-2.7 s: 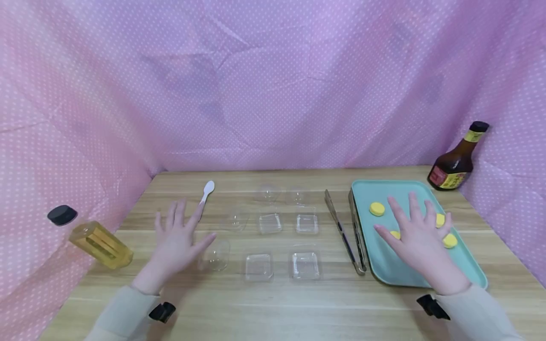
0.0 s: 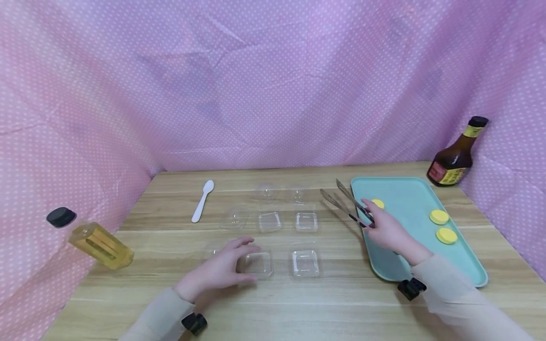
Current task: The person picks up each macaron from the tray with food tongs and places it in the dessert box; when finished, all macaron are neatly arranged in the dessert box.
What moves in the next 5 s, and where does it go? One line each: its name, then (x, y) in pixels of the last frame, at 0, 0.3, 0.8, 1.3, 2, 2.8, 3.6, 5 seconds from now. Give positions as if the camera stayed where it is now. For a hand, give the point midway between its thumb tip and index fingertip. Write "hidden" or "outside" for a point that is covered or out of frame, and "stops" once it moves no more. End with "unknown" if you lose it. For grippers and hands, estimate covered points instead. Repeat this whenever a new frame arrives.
metal food tongs: (355, 210) (357, 205) (376, 207) (398, 211) (425, 220) (434, 234) (434, 235) (425, 231)
yellow macaron: (396, 235) (396, 235) (396, 235) (396, 235) (396, 235) (396, 235) (396, 235) (383, 228)
right hand: (364, 214) (364, 214) (386, 218) (406, 220) (438, 230) (441, 239) (441, 240) (432, 235)

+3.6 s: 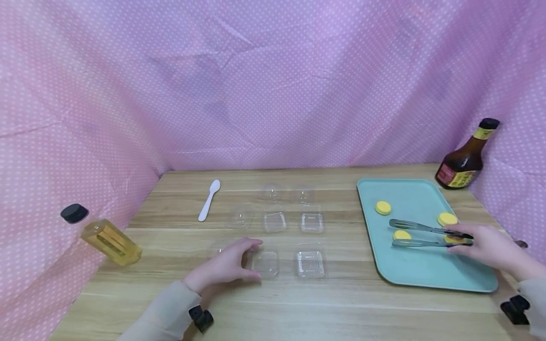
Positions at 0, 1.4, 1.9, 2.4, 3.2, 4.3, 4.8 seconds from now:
metal food tongs: (442, 238) (433, 234) (407, 230) (376, 231) (318, 244) (307, 248) (306, 247)
yellow macaron: (402, 238) (389, 230) (363, 228) (333, 230) (280, 249) (271, 254) (266, 259)
right hand: (449, 244) (440, 238) (411, 235) (377, 236) (319, 247) (307, 251) (306, 251)

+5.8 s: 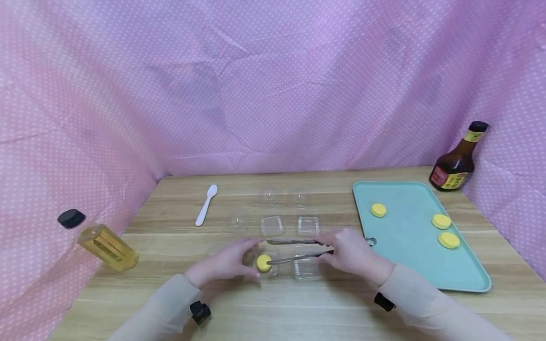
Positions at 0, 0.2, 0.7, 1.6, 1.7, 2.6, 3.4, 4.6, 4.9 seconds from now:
metal food tongs: (312, 248) (318, 246) (334, 244) (347, 237) (350, 236) (402, 206) (423, 212) stops
left hand: (260, 258) (258, 246) (261, 221) (267, 221) stops
right hand: (313, 252) (318, 249) (334, 247) (350, 240) (353, 239) (404, 209) (425, 214) stops

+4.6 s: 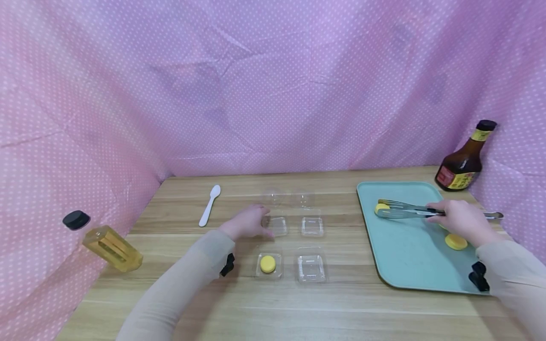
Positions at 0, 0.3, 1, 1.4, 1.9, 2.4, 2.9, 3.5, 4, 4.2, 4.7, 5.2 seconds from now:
metal food tongs: (427, 212) (425, 211) (398, 207) (375, 205) (347, 207) (325, 212) (314, 213) (310, 214) (313, 213) (314, 213) (319, 214) (332, 212)
yellow macaron: (382, 209) (381, 206) (353, 206) (331, 205) (306, 209) (287, 215) (278, 219) (274, 221) stops
right hand: (429, 215) (427, 214) (399, 210) (374, 207) (346, 208) (324, 213) (313, 215) (308, 217) (311, 215) (313, 214) (320, 216) (333, 215)

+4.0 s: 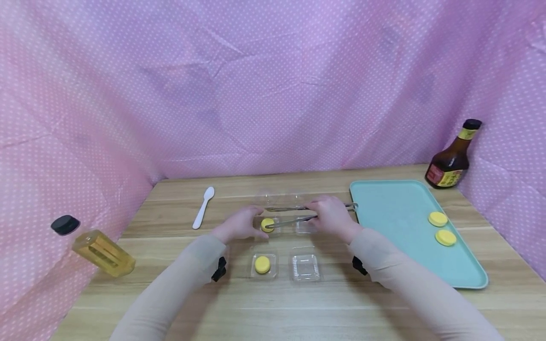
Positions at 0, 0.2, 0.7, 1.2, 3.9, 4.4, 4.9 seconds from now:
metal food tongs: (306, 213) (308, 212) (312, 213) (325, 211) hidden (488, 240) (456, 230)
yellow macaron: (445, 238) (445, 238) (445, 238) (445, 238) (445, 238) (441, 236) (409, 227)
left hand: (263, 225) (263, 225) (264, 222) (264, 212) (302, 222) stops
right hand: (304, 215) (307, 214) (313, 215) (325, 214) unknown

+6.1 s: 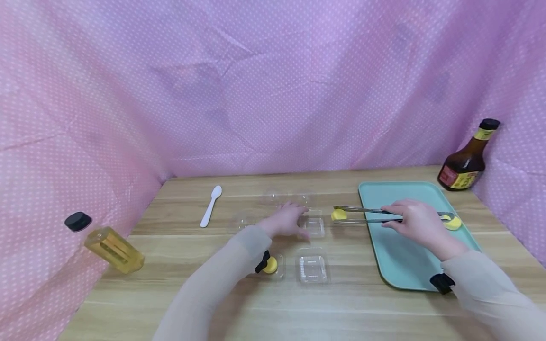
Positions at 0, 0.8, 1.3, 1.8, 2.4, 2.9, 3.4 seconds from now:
metal food tongs: (384, 216) (356, 215) (355, 218) (357, 217) (363, 216) (372, 217) (400, 216)
yellow macaron: (339, 216) (317, 217) (316, 220) (313, 225) stops
left hand: (309, 224) (309, 225) (309, 225) (310, 225) (310, 222) (305, 225) (305, 260)
right hand: (383, 218) (357, 217) (356, 219) (357, 219) (364, 220) (372, 219) (401, 219)

